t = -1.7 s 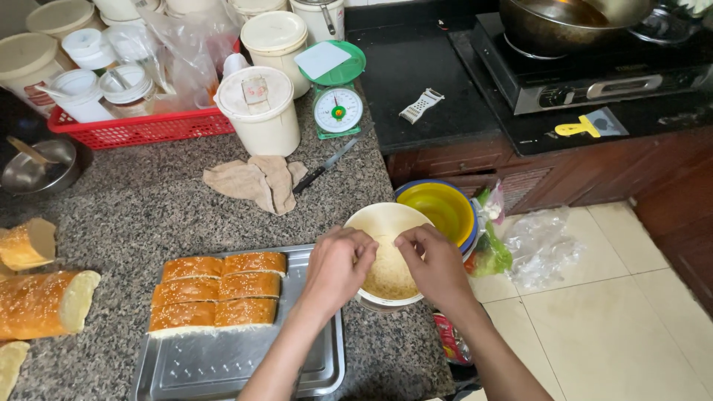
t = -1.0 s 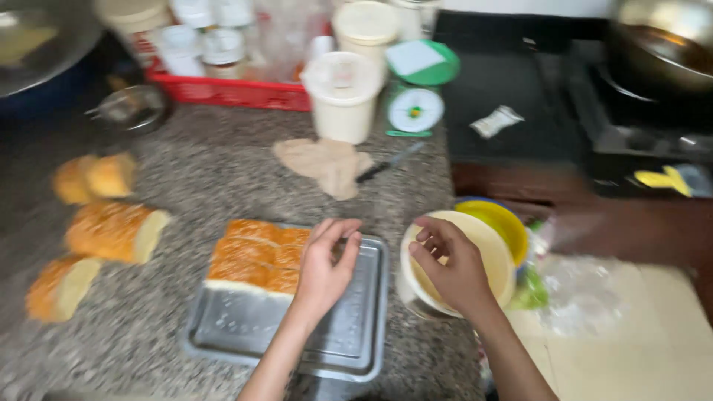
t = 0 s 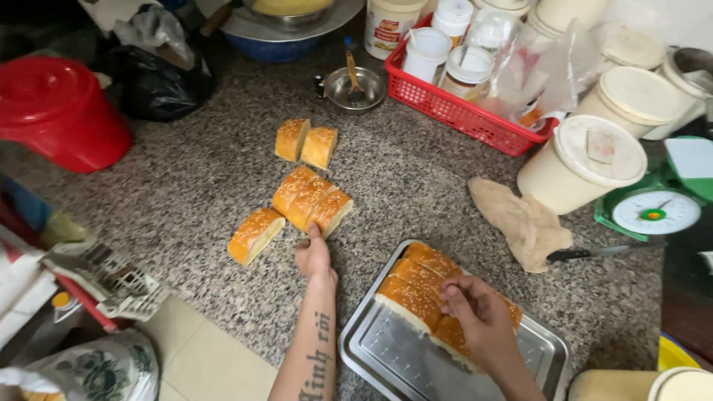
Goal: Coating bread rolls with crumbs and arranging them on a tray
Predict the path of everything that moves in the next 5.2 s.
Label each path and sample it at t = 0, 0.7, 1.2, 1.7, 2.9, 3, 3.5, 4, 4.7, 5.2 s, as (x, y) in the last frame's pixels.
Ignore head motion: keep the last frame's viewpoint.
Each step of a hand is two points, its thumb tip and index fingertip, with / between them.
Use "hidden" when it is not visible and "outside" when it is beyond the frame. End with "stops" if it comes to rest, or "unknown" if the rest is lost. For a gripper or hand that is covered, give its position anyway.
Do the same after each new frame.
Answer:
sesame bread slice: (331, 212) (359, 210) (579, 326) outside outside outside outside outside outside outside
open white bucket of crumbs: (657, 388) (657, 388) (657, 388) (657, 388) outside outside outside stops
left hand: (312, 223)/(314, 243) (354, 208)/(328, 222) (553, 292)/(516, 248) outside/(711, 348) outside/(694, 297) outside outside outside outside outside
right hand: (453, 288)/(443, 287) (509, 309)/(497, 314) (579, 382)/(615, 313) outside outside outside outside outside outside outside

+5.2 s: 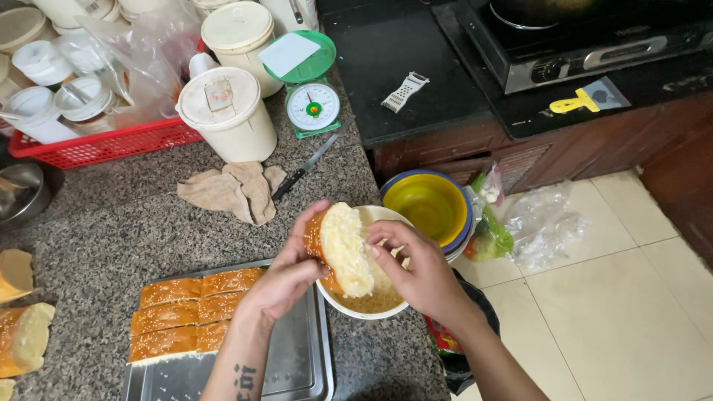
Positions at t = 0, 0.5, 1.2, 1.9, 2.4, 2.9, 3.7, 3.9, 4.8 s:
sesame bread slice: (339, 250) (327, 247) (328, 251) (320, 249) (377, 237) (375, 268) (380, 252) (385, 249) (344, 250)
left hand: (323, 272)/(326, 206) (312, 269)/(314, 202) (316, 275)/(318, 203) (311, 278)/(300, 197) (348, 276)/(341, 233) (383, 297)/(403, 213) (375, 279)/(387, 240) (379, 282)/(389, 234) (329, 274)/(327, 210)
right hand: (375, 249)/(368, 230) (386, 266)/(378, 261) (379, 256)/(372, 243) (380, 274)/(369, 242) (395, 250)/(408, 212) (395, 243)/(392, 206) (450, 212)/(439, 208) (455, 213)/(442, 211) (357, 250)/(351, 231)

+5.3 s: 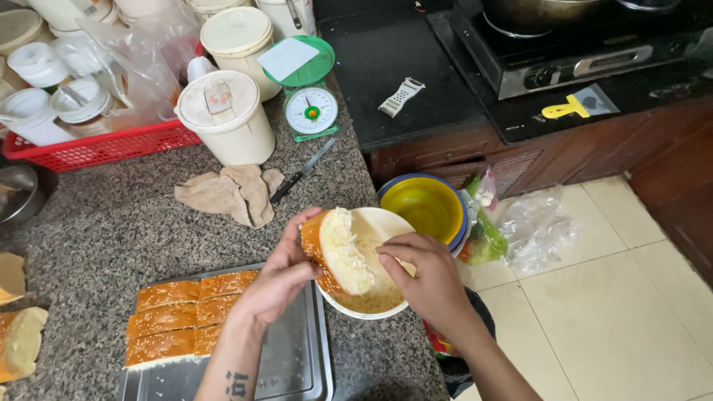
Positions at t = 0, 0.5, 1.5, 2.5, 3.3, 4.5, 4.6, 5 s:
sesame bread slice: (338, 252) (337, 250) (326, 247) (271, 273) (154, 389) (164, 375) stops
left hand: (320, 275)/(319, 213) (319, 272)/(320, 210) (310, 274)/(308, 206) (248, 300)/(237, 233) outside outside outside outside
right hand: (385, 257)/(378, 253) (390, 238)/(391, 234) (374, 284)/(363, 256) (379, 273)/(368, 257) (179, 393)/(186, 390) (173, 348)/(175, 350) (146, 338)/(148, 340) (133, 334)/(131, 337)

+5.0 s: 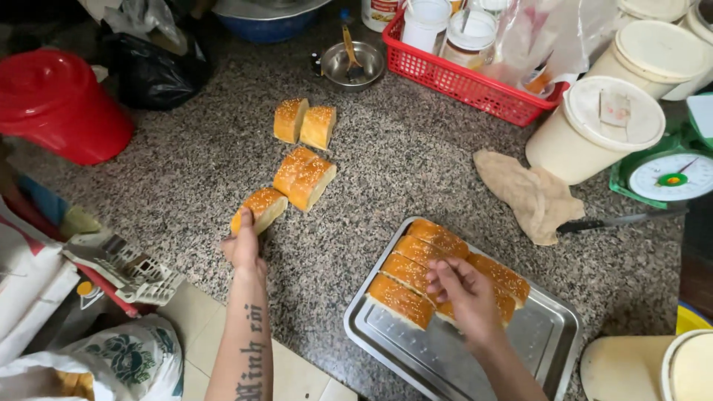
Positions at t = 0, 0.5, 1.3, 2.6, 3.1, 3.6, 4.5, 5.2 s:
sesame bread slice: (260, 211) (255, 213) outside (689, 394) outside outside outside (686, 393)
left hand: (246, 208)/(238, 229) (254, 213)/(215, 223) outside outside/(702, 383) outside outside outside outside/(709, 384)
right hand: (442, 269)/(430, 265) (465, 278)/(452, 276) outside outside outside outside outside outside

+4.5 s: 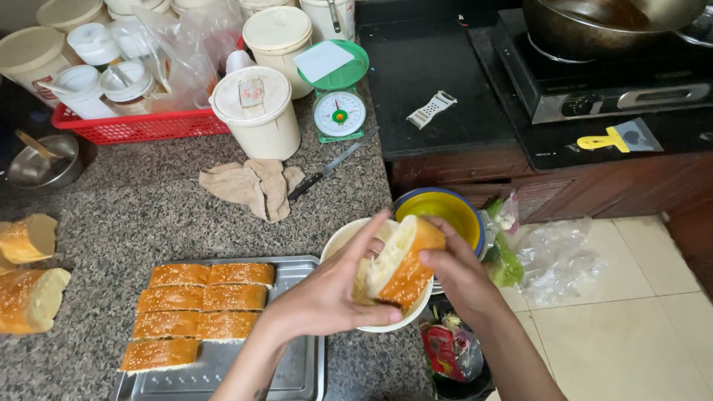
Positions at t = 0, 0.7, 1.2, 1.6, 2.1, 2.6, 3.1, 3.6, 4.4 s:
sesame bread slice: (403, 263) (386, 267) (390, 262) (380, 254) (358, 265) (347, 265) (365, 287) (334, 283) (123, 400)
left hand: (401, 321)/(386, 212) (384, 297)/(392, 251) (382, 294)/(396, 252) (380, 292)/(387, 236) (339, 286)/(343, 229) (323, 288)/(331, 227) (337, 306)/(354, 246) (307, 310)/(314, 247) outside
right hand: (419, 258)/(416, 222) (440, 231)/(427, 217) (458, 227)/(443, 218) (459, 226)/(448, 220) (369, 256)/(361, 233) (398, 269)/(385, 262) (372, 261)/(372, 254) (400, 284)/(383, 265) outside/(169, 399)

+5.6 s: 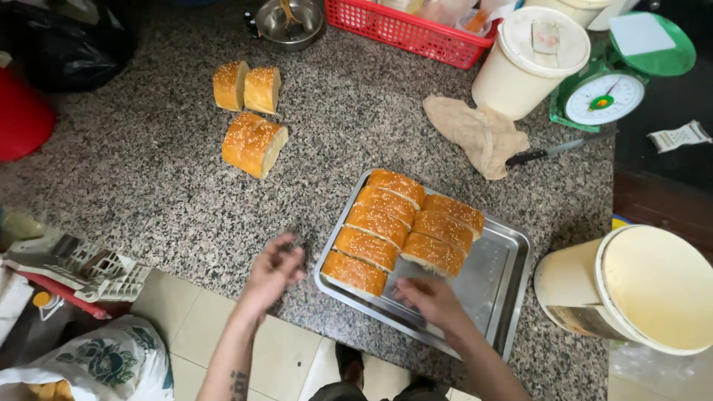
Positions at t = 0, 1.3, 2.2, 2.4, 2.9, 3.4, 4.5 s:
sesame bread slice: (265, 148) (309, 156) outside (684, 288) (632, 285) (635, 284) (673, 268)
left hand: (299, 253)/(295, 235) (306, 154)/(277, 150) outside (686, 325)/(699, 265) (629, 318)/(640, 277) (634, 314)/(644, 275) (656, 286)/(686, 228)
right hand: (400, 285)/(394, 285) (467, 223)/(451, 226) outside outside outside outside outside

